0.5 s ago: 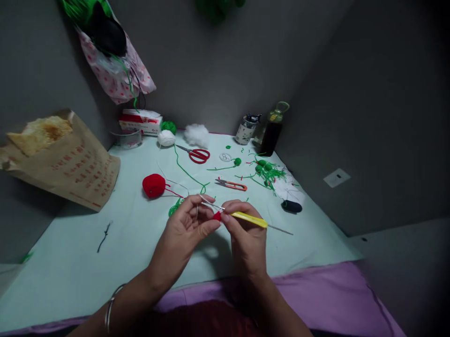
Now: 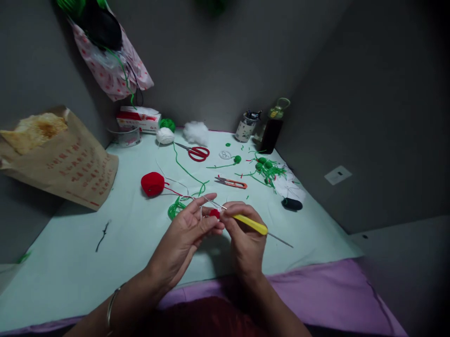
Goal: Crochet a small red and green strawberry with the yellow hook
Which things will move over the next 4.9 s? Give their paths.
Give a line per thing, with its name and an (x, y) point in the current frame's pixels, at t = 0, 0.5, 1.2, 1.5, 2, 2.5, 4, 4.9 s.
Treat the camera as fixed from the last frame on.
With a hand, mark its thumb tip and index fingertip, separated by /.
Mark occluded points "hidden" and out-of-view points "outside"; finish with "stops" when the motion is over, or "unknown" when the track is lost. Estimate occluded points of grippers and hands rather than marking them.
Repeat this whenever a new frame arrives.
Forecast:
yellow crochet hook: (251, 224) (253, 220) (269, 225) (272, 211) (258, 270) (268, 225) (282, 241) (274, 222)
small red and white crochet piece: (214, 214) (216, 214) (220, 216) (223, 220) (222, 219) (224, 218) (223, 221) (231, 222)
white yarn strand: (201, 208) (205, 205) (204, 206) (205, 206) (201, 206) (205, 205) (214, 207) (215, 207)
left hand: (220, 212)/(215, 194) (220, 213)/(218, 191) (224, 213)/(215, 189) (226, 214)/(219, 192) (225, 218)/(215, 190) (227, 214)/(220, 192) (228, 219)/(227, 199) (236, 218)/(232, 198)
right hand: (221, 213)/(226, 216) (224, 213)/(229, 214) (238, 215)/(232, 211) (251, 210)/(241, 216) (229, 235)/(220, 222) (236, 216)/(227, 214) (245, 225)/(235, 220) (245, 215)/(236, 214)

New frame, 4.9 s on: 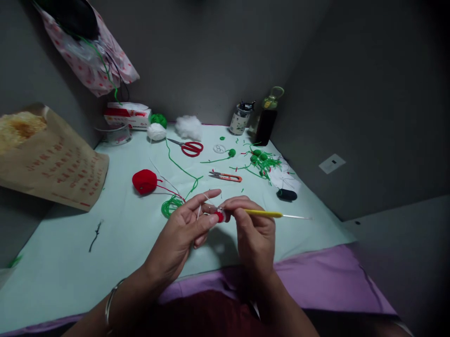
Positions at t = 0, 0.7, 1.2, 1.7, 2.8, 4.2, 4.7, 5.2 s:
yellow crochet hook: (262, 213) (258, 211) (268, 208) (265, 238) (266, 206) (265, 205) (272, 215) (274, 214)
small red and white crochet piece: (219, 216) (220, 221) (214, 217) (214, 216) (212, 215) (212, 215) (211, 212) (210, 211)
right hand: (234, 208)/(224, 208) (233, 208)/(224, 210) (243, 209)/(232, 214) (233, 219)/(221, 215) (240, 209)/(229, 212) (243, 206)/(232, 210) (240, 212)/(226, 212) (240, 210)/(230, 211)

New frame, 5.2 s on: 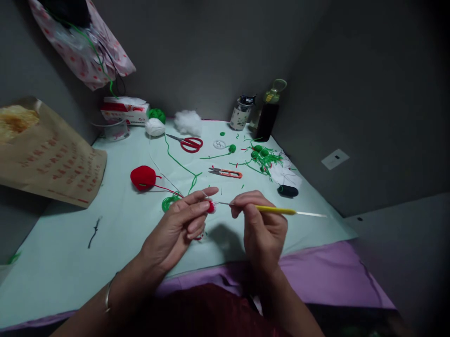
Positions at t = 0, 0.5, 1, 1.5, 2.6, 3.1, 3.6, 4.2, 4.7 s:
yellow crochet hook: (276, 211) (266, 198) (239, 253) (237, 248) (268, 227) (262, 207) (266, 198) (265, 202) (254, 253)
small red and white crochet piece: (210, 207) (215, 212) (207, 212) (208, 212) (214, 210) (217, 213) (213, 210) (214, 213) (209, 211)
white yarn strand: (205, 196) (204, 197) (209, 199) (205, 195) (201, 197) (205, 196) (204, 195) (203, 197) (195, 194)
left hand: (217, 204)/(220, 192) (216, 207)/(218, 193) (216, 208)/(219, 191) (218, 208)/(219, 190) (217, 209)/(216, 192) (219, 207)/(219, 189) (217, 206)/(219, 191) (216, 206)/(216, 192) (213, 209)/(208, 182)
right hand: (240, 206)/(230, 207) (244, 200)/(233, 206) (223, 220)/(211, 213) (221, 216)/(211, 208) (234, 217)/(221, 216) (237, 204)/(225, 208) (240, 200)/(229, 203) (240, 203)/(229, 206) (223, 223)/(211, 218)

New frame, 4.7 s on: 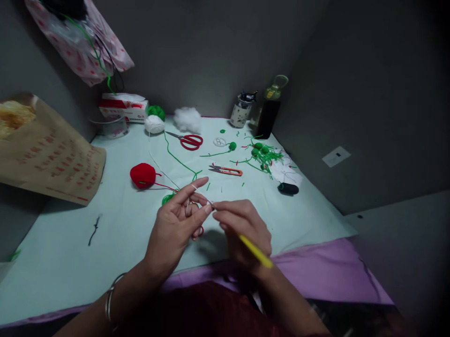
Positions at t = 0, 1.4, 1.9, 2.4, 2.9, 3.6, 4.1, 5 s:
yellow crochet hook: (255, 251) (249, 208) (247, 223) (244, 222) (225, 212) (237, 194) (323, 198) (275, 216)
small red and white crochet piece: (210, 208) (207, 210) (193, 213) (177, 217) (176, 222) (202, 216) (340, 261) (271, 271)
loose green yarn: (169, 199) (169, 199) (169, 199) (169, 199) (169, 199) (169, 199) (169, 199) (177, 195)
white yarn strand: (195, 191) (194, 191) (192, 200) (176, 250) (162, 201) (190, 203) (190, 223) (189, 240)
left hand: (214, 206)/(209, 179) (208, 202)/(206, 180) (210, 209)/(211, 186) (183, 212)/(190, 190) (178, 213)/(185, 187) (193, 212)/(199, 196) (71, 185)/(77, 170) (180, 126)/(179, 129)
right hand: (225, 221)/(212, 215) (218, 204)/(207, 203) (213, 211)/(201, 205) (207, 214)/(192, 214) (196, 209)/(184, 211) (222, 195)/(215, 199) (342, 226)/(346, 236) (275, 248)/(272, 259)

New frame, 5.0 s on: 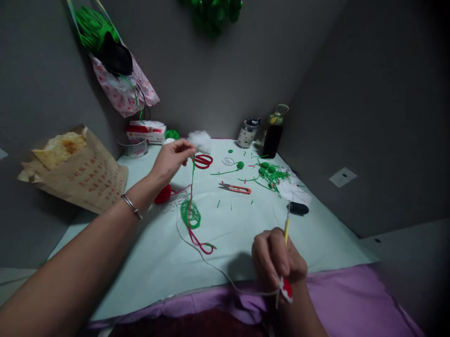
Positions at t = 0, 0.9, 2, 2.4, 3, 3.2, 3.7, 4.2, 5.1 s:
yellow crochet hook: (286, 234) (280, 232) (275, 233) (277, 236) (274, 236) (274, 236) (273, 235) (273, 234) (240, 223)
small red and white crochet piece: (285, 289) (280, 282) (276, 277) (278, 278) (275, 279) (276, 276) (275, 274) (274, 273) (233, 252)
loose green yarn: (191, 212) (195, 188) (208, 173) (207, 198) (198, 205) (192, 209) (193, 205) (185, 183) (183, 186)
left hand: (197, 151)/(196, 153) (212, 176)/(211, 171) (211, 145)/(212, 146) (203, 195)/(199, 195) unknown
right hand: (287, 264)/(286, 278) (281, 257)/(277, 271) (276, 252)/(272, 264) (278, 251)/(272, 261) (276, 250)/(269, 261) (276, 249)/(270, 260) (274, 247)/(270, 257) (273, 245)/(267, 256) (229, 227)/(224, 235)

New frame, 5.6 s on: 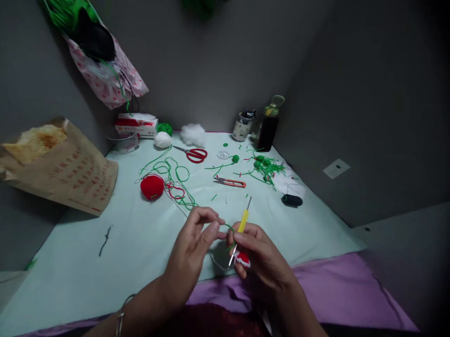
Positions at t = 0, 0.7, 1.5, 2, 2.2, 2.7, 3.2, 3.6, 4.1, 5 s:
yellow crochet hook: (242, 226) (251, 215) (247, 268) (266, 245) (246, 270) (258, 262) (247, 273) (276, 224) (262, 226) (263, 222)
small red and white crochet piece: (243, 259) (240, 247) (219, 226) (215, 223) (215, 220) (214, 222) (216, 224) (213, 222) (223, 229) (225, 232)
left hand: (213, 217)/(215, 222) (234, 215)/(241, 218) (217, 214)/(224, 202) (226, 221)/(223, 202) (225, 219)/(221, 200) (226, 220)/(219, 198) (227, 221)/(222, 200) (224, 220)/(224, 204) stops
right hand: (234, 232)/(231, 243) (237, 223)/(233, 231) (234, 233)/(224, 220) (230, 230)/(222, 223) (229, 235)/(219, 224) (232, 231)/(225, 223) (229, 235)/(219, 226) (251, 221)/(244, 221) (233, 221)/(226, 218) (234, 217)/(230, 215)

